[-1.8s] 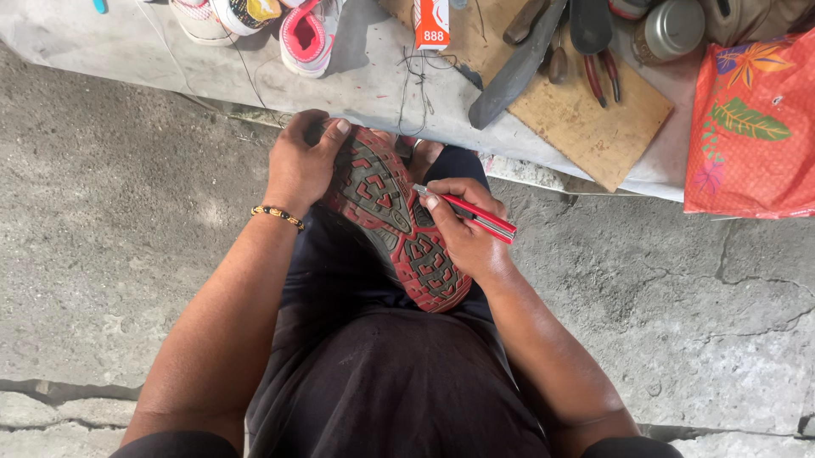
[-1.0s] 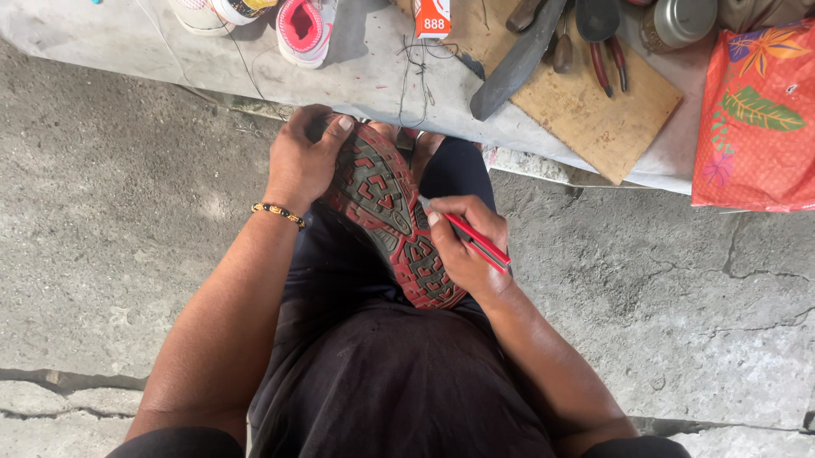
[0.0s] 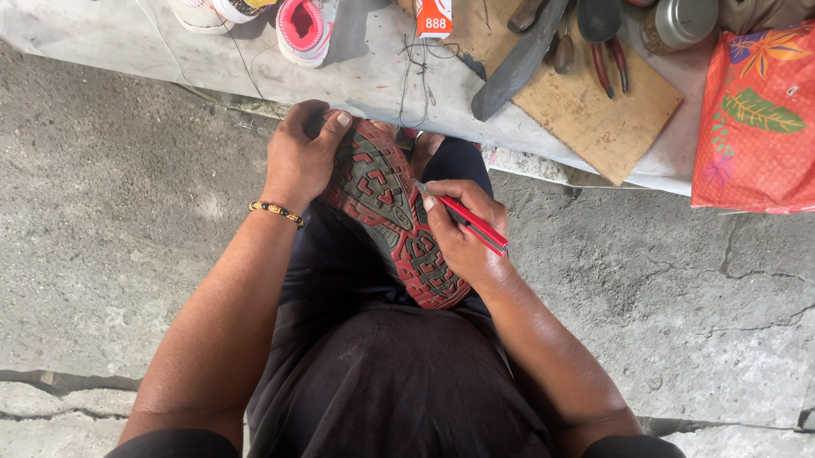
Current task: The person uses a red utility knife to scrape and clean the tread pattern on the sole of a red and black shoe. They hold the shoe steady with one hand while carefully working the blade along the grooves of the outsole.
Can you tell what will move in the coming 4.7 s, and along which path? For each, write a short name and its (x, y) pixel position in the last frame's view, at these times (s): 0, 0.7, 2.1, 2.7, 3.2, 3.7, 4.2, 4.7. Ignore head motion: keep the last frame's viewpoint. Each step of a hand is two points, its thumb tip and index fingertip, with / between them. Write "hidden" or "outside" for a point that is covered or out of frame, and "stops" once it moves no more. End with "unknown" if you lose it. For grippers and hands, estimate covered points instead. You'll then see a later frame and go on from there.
red utility knife: (466, 219) (484, 216) (478, 212) (482, 217) (484, 201) (472, 221) (423, 216) (518, 212)
right hand: (433, 195)/(431, 188) (443, 201)/(443, 193) (437, 196)/(438, 187) (440, 205)/(441, 195) (451, 178)/(451, 165) (433, 188)/(430, 172) (423, 207)/(421, 185) (493, 193)/(470, 190)

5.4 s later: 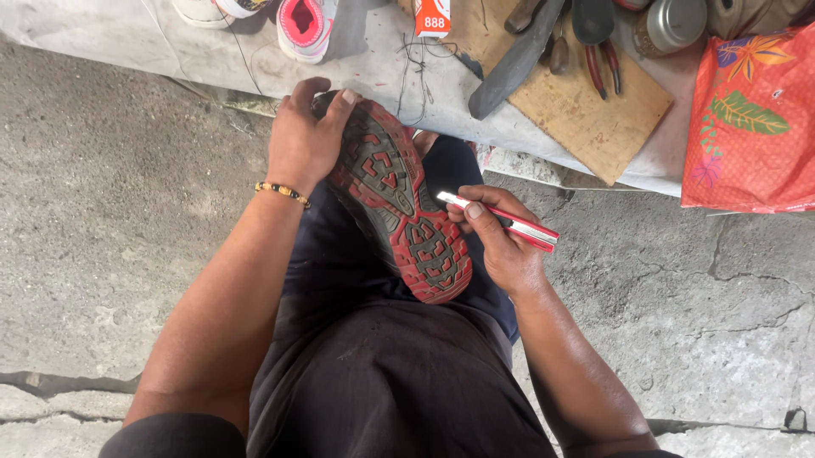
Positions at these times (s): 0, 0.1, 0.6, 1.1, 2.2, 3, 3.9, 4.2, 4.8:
red utility knife: (500, 220) (498, 221) (501, 220) (500, 233) (489, 238) (489, 239) (500, 233) (494, 229) (492, 235)
left hand: (350, 93)/(327, 86) (339, 99)/(322, 89) (401, 171)/(358, 118) (404, 173)/(366, 121) (414, 162)/(362, 115) (412, 161)/(366, 118) stops
right hand: (473, 205)/(464, 192) (467, 207)/(463, 193) (469, 201)/(467, 189) (464, 216)/(463, 205) (451, 222)/(450, 214) (455, 219)/(453, 212) (459, 218)/(455, 210) (456, 214)/(455, 205) (453, 219)/(454, 211)

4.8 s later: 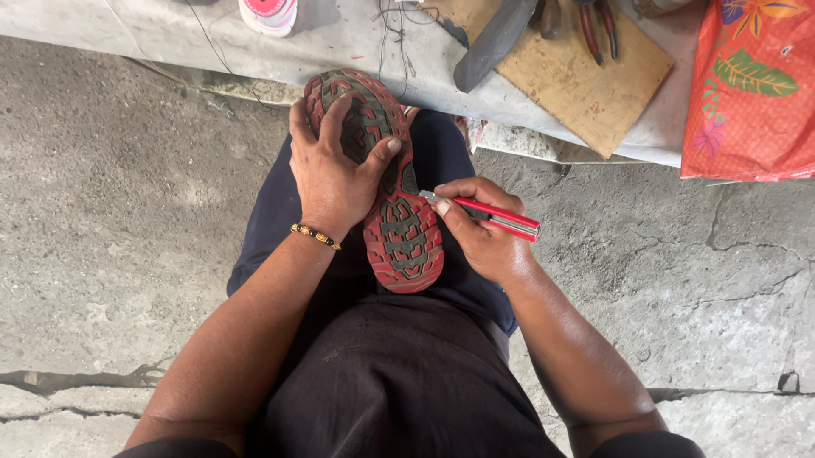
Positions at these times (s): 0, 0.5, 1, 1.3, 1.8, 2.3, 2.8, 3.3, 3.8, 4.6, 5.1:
red utility knife: (483, 214) (483, 222) (481, 224) (475, 228) (495, 228) (484, 214) (489, 235) (486, 215) (497, 224) (492, 207) (505, 192)
right hand: (441, 198)/(441, 190) (445, 207)/(443, 199) (443, 203)/(441, 195) (439, 205)/(434, 199) (451, 210)/(447, 202) (445, 199)/(444, 190) (453, 221)/(449, 210) (445, 198)/(446, 188) (443, 210)/(444, 200) (442, 201)/(437, 186) (466, 172)/(467, 158)

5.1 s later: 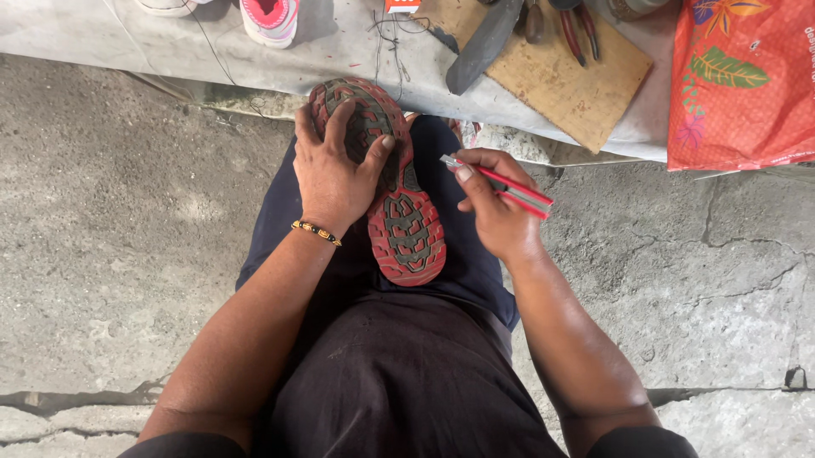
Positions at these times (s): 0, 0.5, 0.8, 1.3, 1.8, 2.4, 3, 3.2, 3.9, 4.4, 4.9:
red utility knife: (499, 186) (505, 193) (502, 233) (491, 235) (487, 241) (490, 268) (490, 244) (485, 248) (467, 258) (486, 273) (496, 232)
left hand: (391, 138)/(351, 103) (396, 140)/(356, 104) (416, 173)/(395, 127) (418, 174)/(397, 132) stops
right hand: (462, 168)/(462, 155) (457, 177)/(456, 165) (456, 213)/(458, 200) (454, 215)/(455, 206) (454, 220)/(451, 212) (459, 243)/(457, 234) (459, 220)/(458, 212) (455, 222)/(452, 214) (447, 225)/(443, 222) (453, 245)/(447, 239) (456, 214)/(456, 205)

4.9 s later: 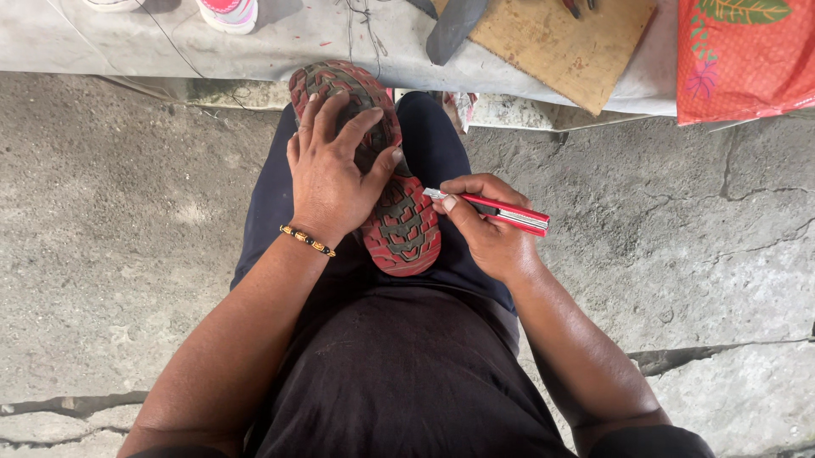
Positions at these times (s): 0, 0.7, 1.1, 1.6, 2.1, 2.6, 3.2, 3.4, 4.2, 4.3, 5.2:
red and black shoe: (373, 168) (372, 171) (373, 173) (333, 142) (330, 136) (329, 141) (334, 143) stops
red utility knife: (489, 211) (492, 240) (520, 215) (522, 154) (476, 124) (454, 106) (457, 130) (467, 139) (471, 138) (470, 146) (467, 185)
left hand: (398, 153)/(379, 113) (397, 155)/(380, 117) (390, 171)/(407, 153) (349, 185)/(358, 109) (350, 211)/(366, 104) (355, 212)/(367, 107) (354, 209)/(374, 112) (353, 202)/(377, 115) (352, 203)/(384, 112) stops
right hand: (446, 196)/(445, 187) (450, 222)/(446, 211) (482, 199)/(476, 188) (463, 150)/(462, 127) (425, 129)/(421, 111) (405, 117)/(400, 103) (413, 132)/(407, 121) (426, 139)/(420, 128) (425, 133)/(420, 122) (423, 136)/(419, 126) (427, 165)/(420, 164)

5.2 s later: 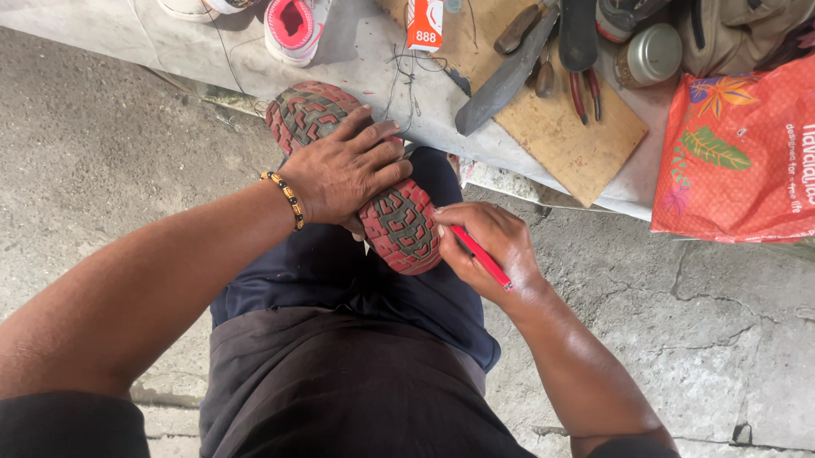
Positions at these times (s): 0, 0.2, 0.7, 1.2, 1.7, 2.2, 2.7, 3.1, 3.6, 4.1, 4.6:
red utility knife: (475, 251) (500, 234) (488, 212) (485, 216) (487, 221) (496, 221) (484, 225) (493, 247) (506, 222) (503, 227) (499, 252)
right hand: (442, 224)/(437, 221) (461, 214)/(454, 204) (446, 199)/(445, 186) (447, 202)/(446, 189) (450, 209)/(448, 197) (458, 202)/(456, 192) (445, 205)/(440, 195) (456, 225)/(450, 218) (462, 207)/(462, 196) (465, 208)/(464, 196) (466, 227)/(463, 218)

